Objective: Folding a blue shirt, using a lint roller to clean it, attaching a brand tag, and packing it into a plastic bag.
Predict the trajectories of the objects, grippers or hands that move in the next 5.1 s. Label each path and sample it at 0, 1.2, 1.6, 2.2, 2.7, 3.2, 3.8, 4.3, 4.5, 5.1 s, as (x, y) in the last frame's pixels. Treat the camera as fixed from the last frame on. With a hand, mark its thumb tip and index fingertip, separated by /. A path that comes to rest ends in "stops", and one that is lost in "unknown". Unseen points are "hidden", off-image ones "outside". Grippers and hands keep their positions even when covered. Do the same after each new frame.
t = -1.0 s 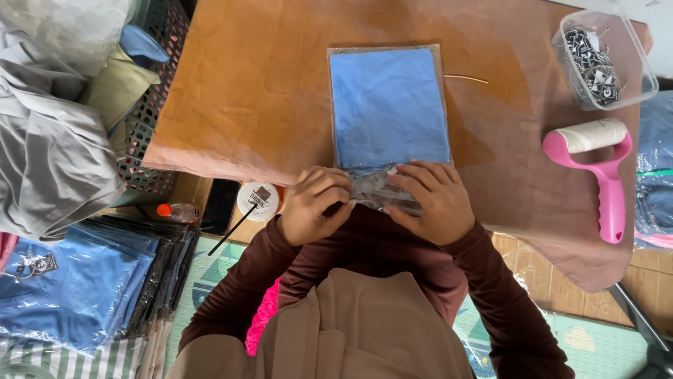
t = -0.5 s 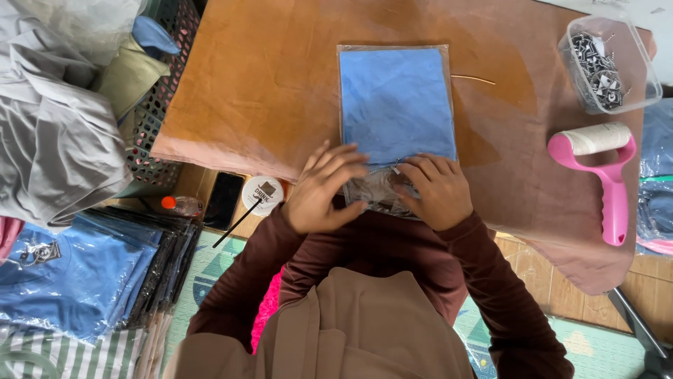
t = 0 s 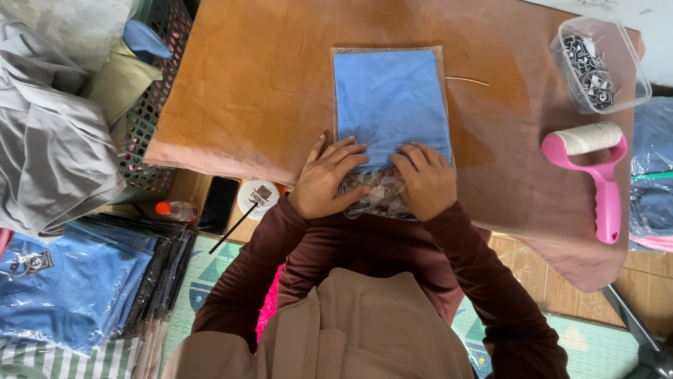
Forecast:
folded blue shirt in clear plastic bag: (391, 114) (391, 117) (394, 118) (395, 114) (398, 105) (395, 98) (394, 100) (397, 97) (394, 102) (408, 170)
left hand: (372, 187)/(368, 161) (344, 210)/(354, 190) (345, 205)/(354, 187) (348, 212)/(343, 216) (353, 182)/(349, 183) (350, 139)/(349, 144) (350, 131)/(347, 122) (398, 160)/(406, 129) (383, 177)/(382, 135) (355, 184)/(365, 171)
right hand: (396, 164)/(393, 156) (366, 211)/(367, 209) (370, 227)/(369, 227) (449, 223)/(447, 213) (453, 194)/(457, 183) (463, 134)/(462, 133) (451, 133)/(456, 126) (418, 150)/(411, 126) (399, 171)/(404, 132) (469, 208)/(474, 186)

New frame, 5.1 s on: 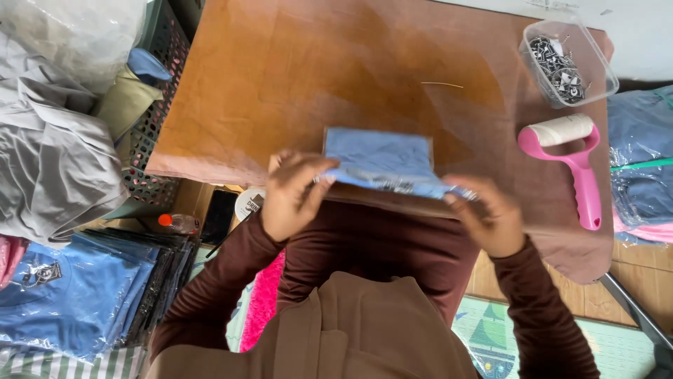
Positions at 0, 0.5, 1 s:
folded blue shirt in clear plastic bag: (381, 163) (348, 147) (346, 150)
left hand: (331, 177)/(339, 164) (302, 101)/(281, 57) (340, 125)/(330, 93)
right hand: (443, 198)/(446, 177) (378, 95)/(381, 57) (341, 119)/(339, 92)

